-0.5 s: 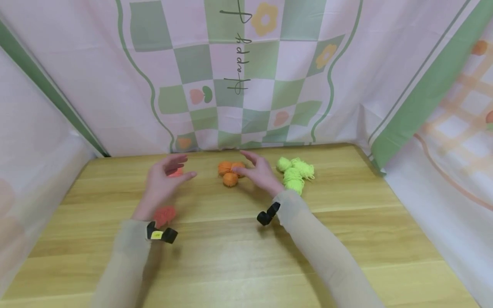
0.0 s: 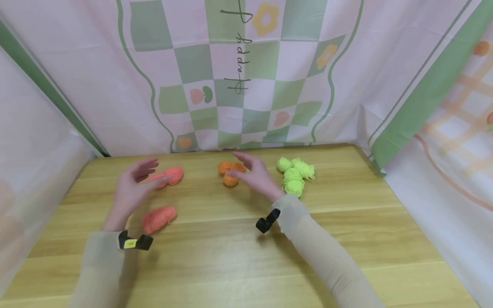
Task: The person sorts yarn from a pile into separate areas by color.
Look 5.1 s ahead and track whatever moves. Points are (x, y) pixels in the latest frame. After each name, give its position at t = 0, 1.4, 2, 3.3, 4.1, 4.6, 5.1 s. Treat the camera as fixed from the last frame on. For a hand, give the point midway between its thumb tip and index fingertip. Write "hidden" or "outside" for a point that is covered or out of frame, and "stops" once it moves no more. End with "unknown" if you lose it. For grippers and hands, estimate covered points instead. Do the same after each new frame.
thick coral yarn bundle: (159, 220) (159, 220) (159, 220) (167, 214) (185, 202) (206, 191) (226, 202)
left hand: (172, 167) (170, 170) (172, 177) stops
right hand: (240, 162) (191, 210) (176, 215) (179, 212) (199, 201) (220, 191) (241, 201)

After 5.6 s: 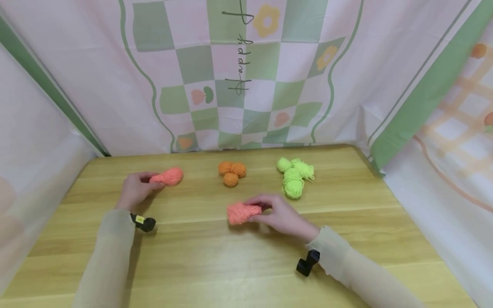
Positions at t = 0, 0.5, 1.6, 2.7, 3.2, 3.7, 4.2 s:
thick coral yarn bundle: (243, 213) (251, 226) (253, 234) stops
tapered coral yarn bundle: (167, 177) (167, 177) (167, 177) (180, 173) (197, 189) (220, 204) (236, 217)
left hand: (171, 179) (171, 179) (170, 179) (183, 176) (201, 190) (224, 207) (241, 221)
right hand: (257, 212) (265, 224) (267, 232) (267, 233) unknown

